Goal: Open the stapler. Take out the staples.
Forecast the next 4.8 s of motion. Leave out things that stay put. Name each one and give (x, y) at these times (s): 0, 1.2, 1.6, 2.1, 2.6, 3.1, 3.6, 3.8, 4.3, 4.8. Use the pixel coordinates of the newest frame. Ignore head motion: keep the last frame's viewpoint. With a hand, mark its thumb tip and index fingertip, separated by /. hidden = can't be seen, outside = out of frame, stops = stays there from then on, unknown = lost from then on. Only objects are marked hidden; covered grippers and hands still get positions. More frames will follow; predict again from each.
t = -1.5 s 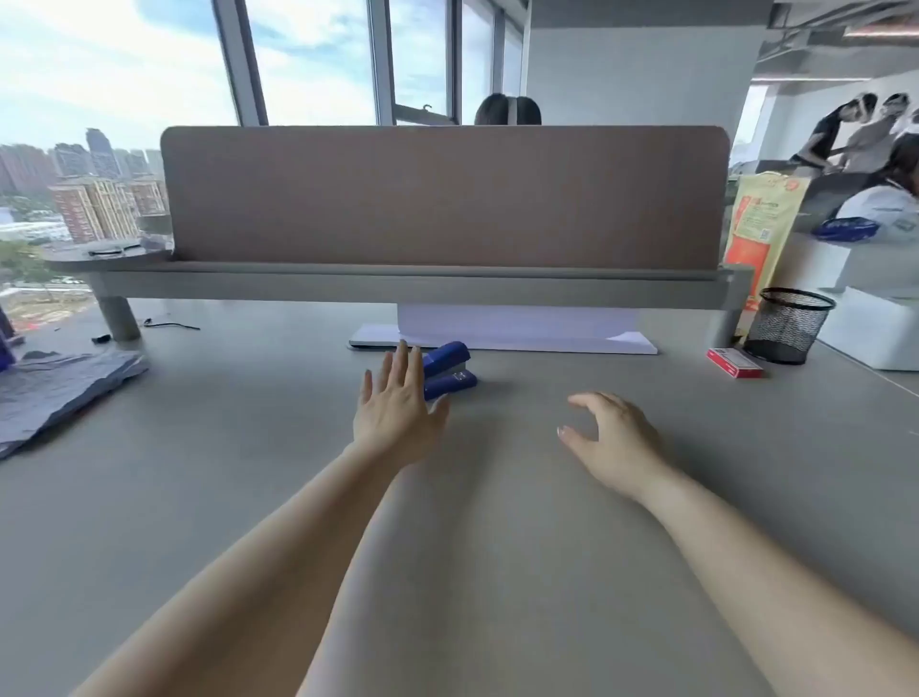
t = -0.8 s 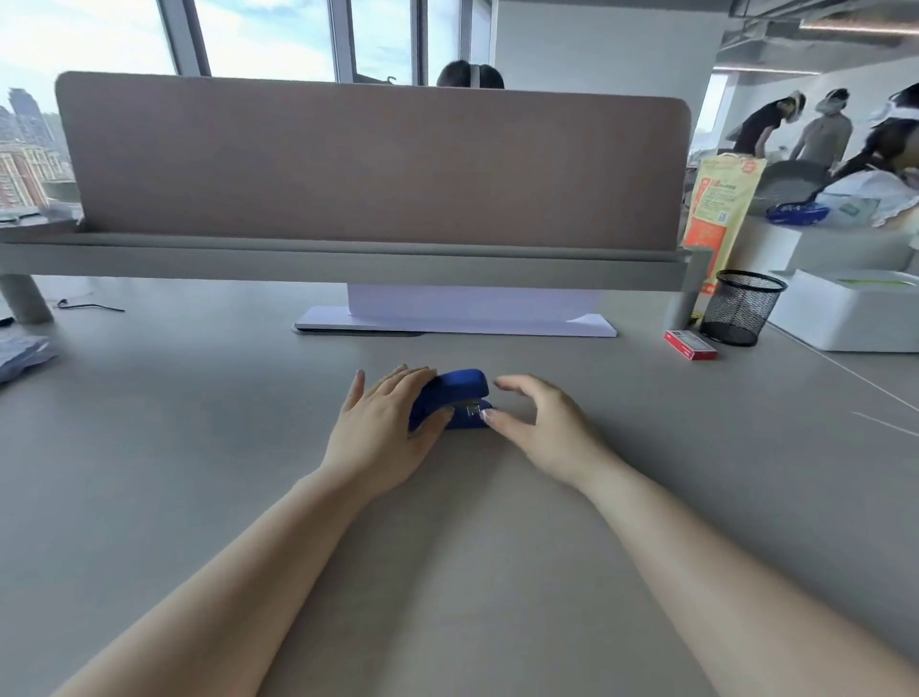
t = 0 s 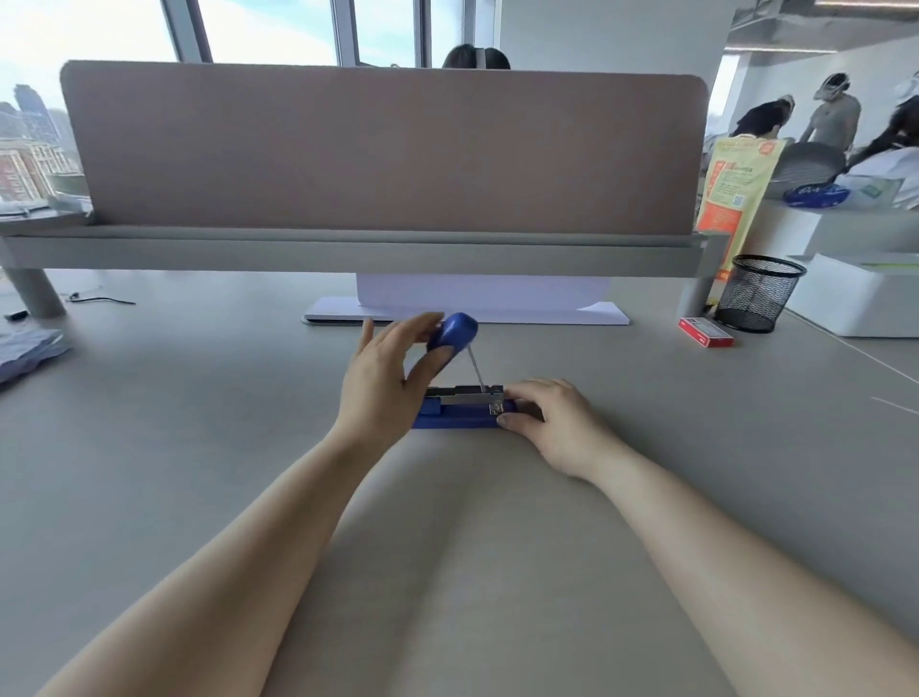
blue stapler: (459, 402) (420, 400) stops
small red and white staple box: (705, 332) (705, 332) (705, 332) (705, 332) (707, 338) (748, 435) (754, 437) (743, 437) (718, 448) (706, 435)
left hand: (443, 342)/(441, 316) (349, 392)/(318, 357) (643, 427)/(628, 374) (714, 426)/(673, 381) (706, 413)/(670, 382) (720, 436)/(685, 390) (722, 443)/(715, 398) (717, 444)/(713, 401) (726, 458)/(714, 419) (698, 452)/(690, 409)
right hand: (496, 412)/(495, 406) (523, 399)/(536, 368) (717, 425)/(736, 396) (716, 372)/(740, 339) (705, 358)/(715, 337) (778, 470)/(760, 436) (784, 464)/(773, 429) (780, 464)/(764, 427) (761, 485)/(754, 422) (782, 475)/(772, 426)

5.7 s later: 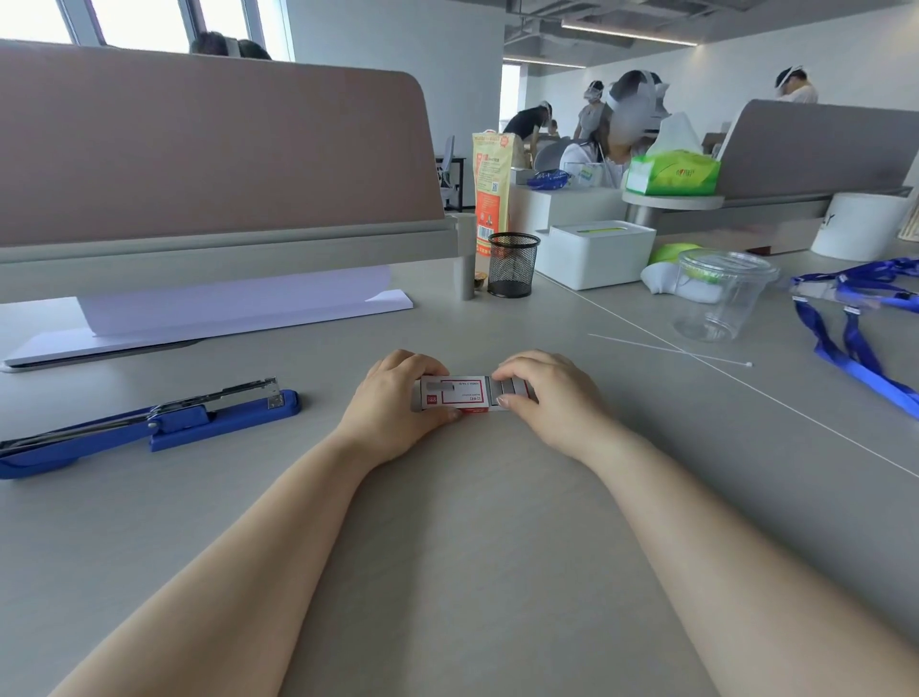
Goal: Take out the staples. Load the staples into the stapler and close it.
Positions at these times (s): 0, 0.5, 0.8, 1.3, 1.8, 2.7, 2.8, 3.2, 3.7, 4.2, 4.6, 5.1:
silver strip of staples: (504, 388) (504, 389) (502, 388) (498, 388) (511, 391) (502, 372) (500, 374) (509, 367) (284, 377) (240, 382) (236, 394) (246, 388)
left hand: (458, 412)/(445, 374) (455, 407)/(446, 370) (456, 405)/(446, 372) (455, 404)/(445, 371) (455, 405)/(445, 373) (457, 405)/(449, 380) (460, 407)/(449, 383) (457, 409)/(434, 368) (176, 426)/(161, 390) (168, 405)/(175, 395) stops
right hand: (501, 393)/(493, 374) (504, 377)/(507, 374) (512, 378)/(505, 374) (508, 372)/(490, 369) (520, 386)/(510, 384) (515, 367)/(509, 365) (510, 369)/(505, 367) (514, 361)/(511, 359) (298, 371)/(292, 366) (247, 372)/(241, 366) (242, 384)/(235, 377) (255, 385)/(248, 373)

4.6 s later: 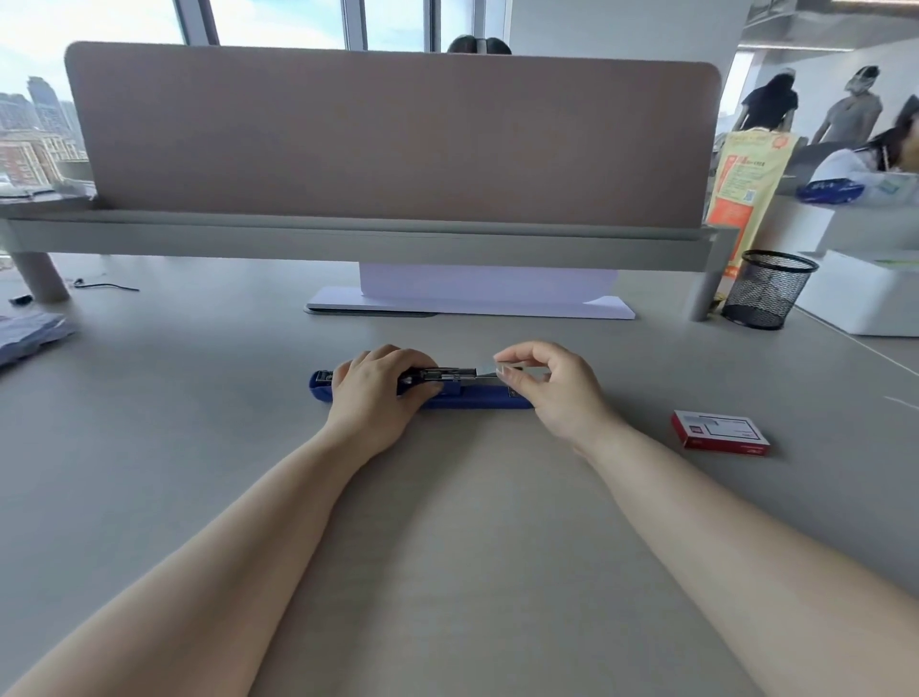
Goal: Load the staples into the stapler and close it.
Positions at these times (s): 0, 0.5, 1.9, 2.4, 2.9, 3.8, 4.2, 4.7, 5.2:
blue stapler: (432, 389) (435, 389) (503, 382) (507, 380) (512, 385) (525, 381) (529, 342) (531, 329) (529, 304)
small red and white staple box: (719, 431) (719, 431) (719, 431) (719, 431) (719, 431) (643, 388) (617, 374) (614, 352) (580, 324)
left hand: (435, 372)/(436, 361) (435, 368)/(436, 362) (520, 399)/(498, 334) (531, 400)/(521, 343) (531, 404)/(519, 347) (540, 401)/(522, 339) (543, 361)/(528, 313) (532, 351)/(518, 308) (529, 325)/(520, 291)
right hand: (498, 366)/(494, 358) (505, 369)/(498, 356) (576, 405)/(578, 374) (577, 405)/(574, 373) (574, 415)/(576, 382) (633, 434)/(668, 392) (594, 379)/(612, 349) (624, 362)/(599, 343) (586, 333)/(571, 315)

